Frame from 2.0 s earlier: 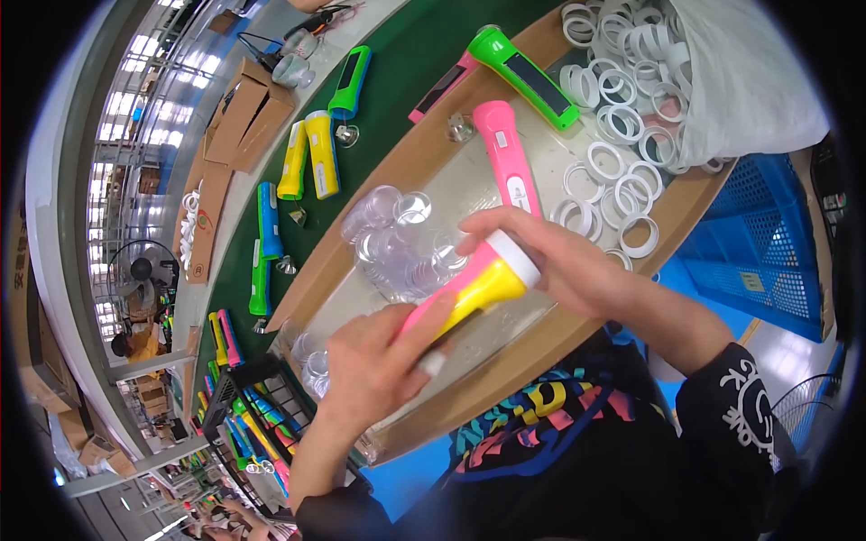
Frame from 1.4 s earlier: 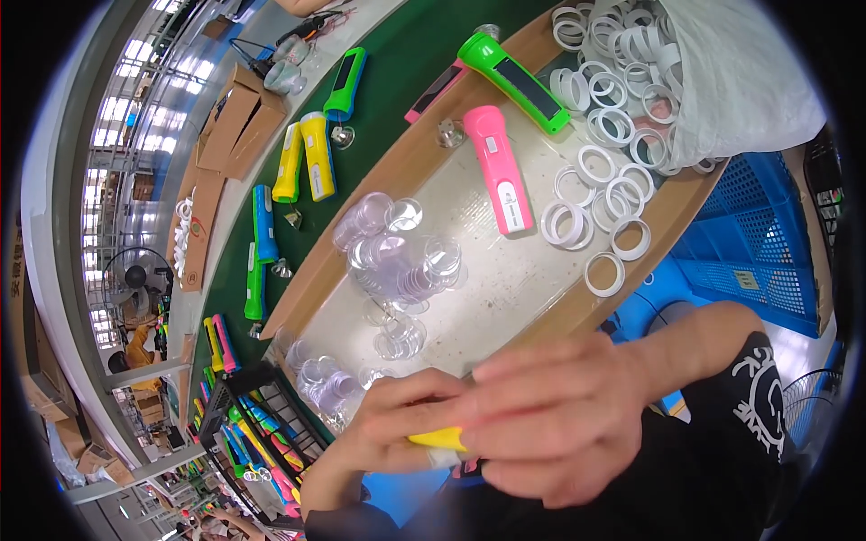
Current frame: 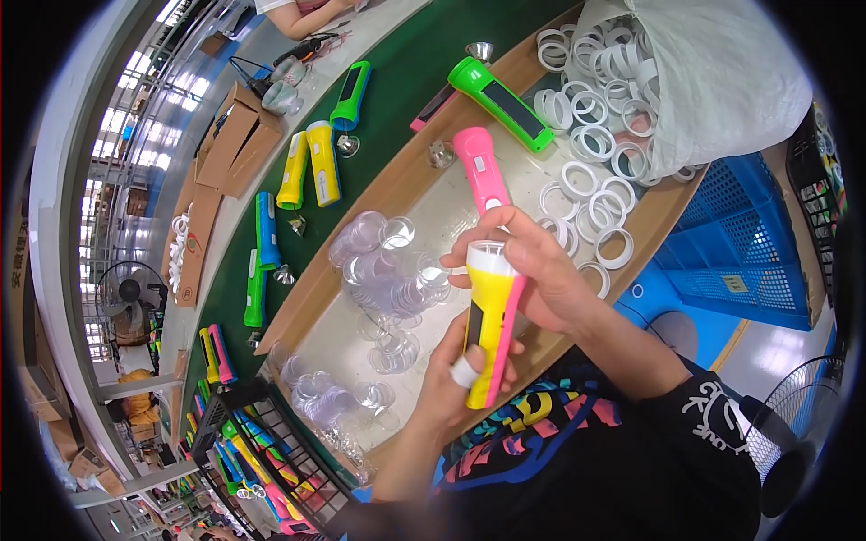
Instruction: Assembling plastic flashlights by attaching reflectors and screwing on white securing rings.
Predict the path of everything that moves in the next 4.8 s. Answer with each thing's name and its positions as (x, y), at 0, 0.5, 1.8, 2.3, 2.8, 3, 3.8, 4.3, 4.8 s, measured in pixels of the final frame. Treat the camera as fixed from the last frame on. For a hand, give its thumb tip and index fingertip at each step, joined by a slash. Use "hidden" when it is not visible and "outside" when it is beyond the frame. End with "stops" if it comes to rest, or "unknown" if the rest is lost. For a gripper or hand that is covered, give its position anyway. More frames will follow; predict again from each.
pink and yellow flashlight: (490, 325) (501, 333) (505, 350) (515, 360) (497, 310) (520, 346) (432, 254) (417, 156) (500, 264)
white securing ring: (492, 256) (519, 287) (505, 286) (520, 292) (504, 256) (522, 274) (446, 184) (437, 111) (515, 209)
left hand: (487, 357)/(492, 311) (525, 371)/(498, 328) (530, 397)/(521, 364) (514, 414)/(536, 377) (526, 359)/(502, 331) (510, 403)/(543, 366) (415, 263)/(434, 243) (413, 201)/(385, 154) (525, 329)/(505, 279)
right hand: (509, 241)/(477, 224) (514, 288)/(510, 260) (498, 285)/(485, 266) (549, 287)/(531, 284) (491, 255)/(487, 239) (547, 258)/(514, 263) (543, 259)/(550, 232) (537, 262)/(548, 237) (517, 211)/(499, 180)

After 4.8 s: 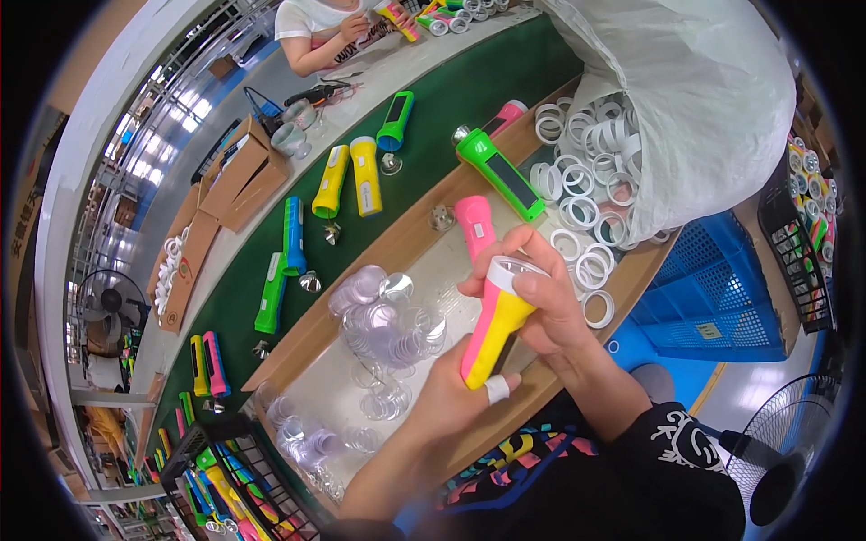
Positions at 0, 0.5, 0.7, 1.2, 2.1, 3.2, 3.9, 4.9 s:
pink and yellow flashlight: (498, 322) (493, 339) (468, 308) (492, 276) (487, 354) (473, 431) (460, 314) (521, 393)
white securing ring: (517, 275) (516, 298) (492, 264) (525, 228) (540, 337) (536, 417) (491, 282) (537, 323)
left hand: (516, 379)/(498, 336) (499, 377)/(484, 349) (483, 347)/(452, 311) (491, 322)/(471, 281) (451, 393)/(445, 346) (437, 416)/(446, 371) (429, 357)/(427, 320) (526, 438)/(544, 395)
right hand: (521, 277)/(503, 249) (501, 306)/(504, 288) (498, 279)/(499, 254) (529, 249)/(518, 218) (522, 356)/(493, 313) (498, 412)/(475, 392) (485, 251)/(459, 259) (566, 307)/(533, 312)

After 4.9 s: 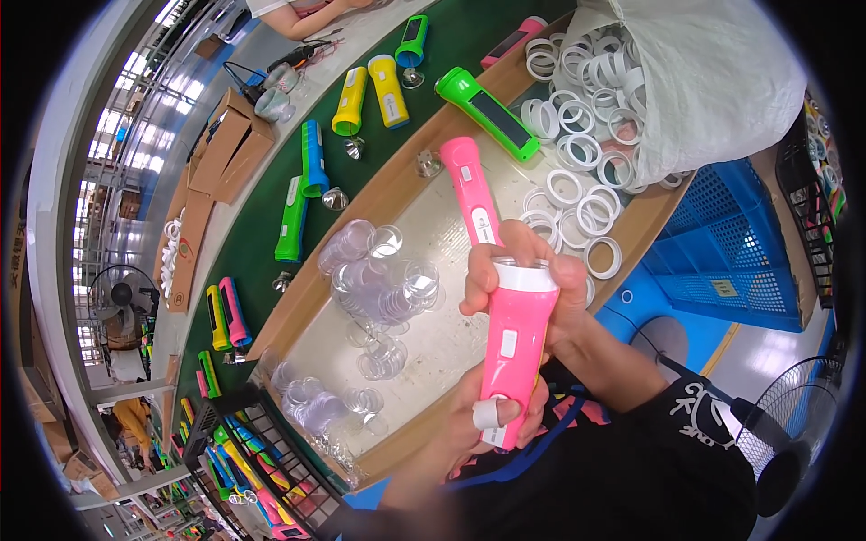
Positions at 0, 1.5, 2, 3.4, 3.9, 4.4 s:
pink and yellow flashlight: (514, 352) (445, 274) (450, 55) (475, 32) stops
green and yellow flashlight: (349, 101) (349, 101) (349, 101) (349, 101) (339, 62) (303, 94)
green and blue flashlight: (411, 41) (411, 41) (411, 41) (437, 17) (365, 79) (385, 182)
yellow and blue flashlight: (388, 92) (388, 92) (388, 92) (388, 92) (358, 148) (323, 180)
white securing ring: (524, 275) (453, 194) (470, 3) (478, 6) stops
left hand: (516, 403)/(540, 354) (412, 298)/(455, 282) (408, 86)/(444, 86) (441, 50)/(432, 27) (371, 124)/(367, 98) (407, 243)/(390, 205)
right hand: (557, 256)/(522, 262) (521, 232)/(504, 210) (534, 220)/(537, 202) (501, 222)/(499, 203) (502, 245)/(508, 218) (534, 256)/(514, 221)

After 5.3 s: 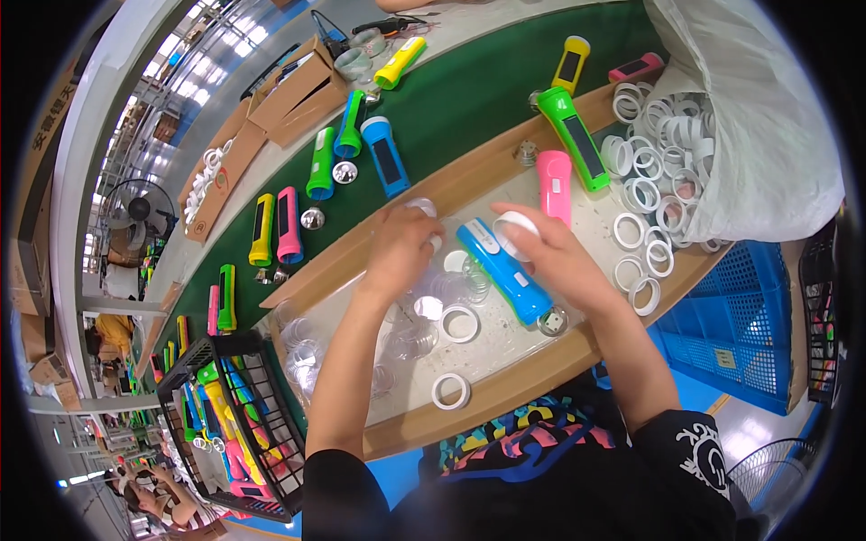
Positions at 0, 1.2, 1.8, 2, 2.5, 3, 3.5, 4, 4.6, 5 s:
green and yellow flashlight: (401, 62) (425, 59) (360, 108) (287, 262) (399, 293) (467, 341) (505, 352) (539, 300) (539, 311) (537, 333)
white securing ring: (516, 234) (528, 216) (520, 276) (533, 328) (508, 310) (530, 307) (554, 304) (568, 275) (574, 290) hidden
left hand: (425, 246)/(437, 229) (408, 70)/(405, 78) (314, 227)/(364, 168) (315, 396)/(298, 220) (475, 334)/(397, 245) (479, 346)/(455, 287) (447, 404)/(463, 342) (461, 358)/(496, 313) (461, 373)/(494, 324) (477, 375)/(492, 317)
right hand: (511, 224)/(492, 214) (553, 187)/(528, 219) (550, 225)/(512, 265) (566, 260)/(530, 317) (538, 261)/(481, 275) (515, 265)/(488, 261) (556, 325)/(508, 288) (550, 245)/(517, 266) (560, 267)/(528, 273) (550, 251)/(517, 257)

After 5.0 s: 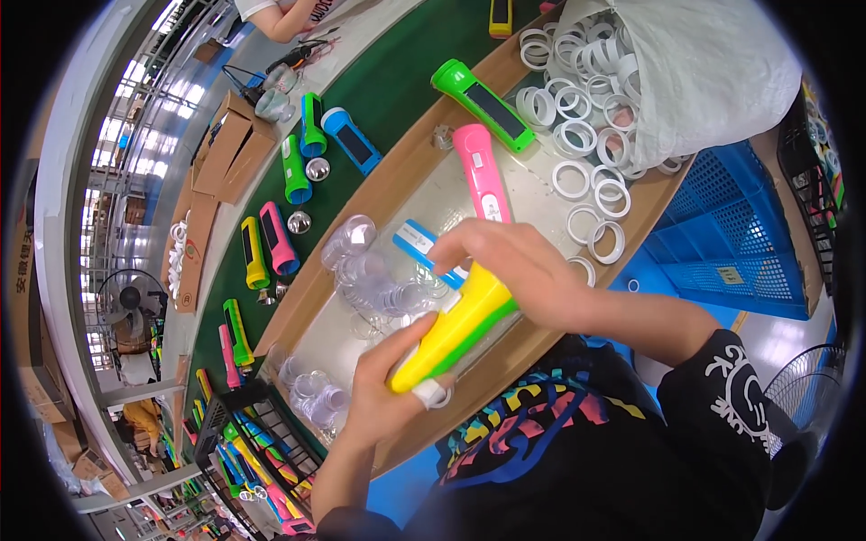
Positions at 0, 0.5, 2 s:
green and yellow flashlight: (453, 327) (474, 278) (500, 325)
left hand: (444, 372)/(437, 314) (434, 341)/(462, 297) (519, 377)/(500, 344)
right hand: (464, 236)/(443, 249) (494, 214)/(475, 233) (552, 303)/(527, 272)

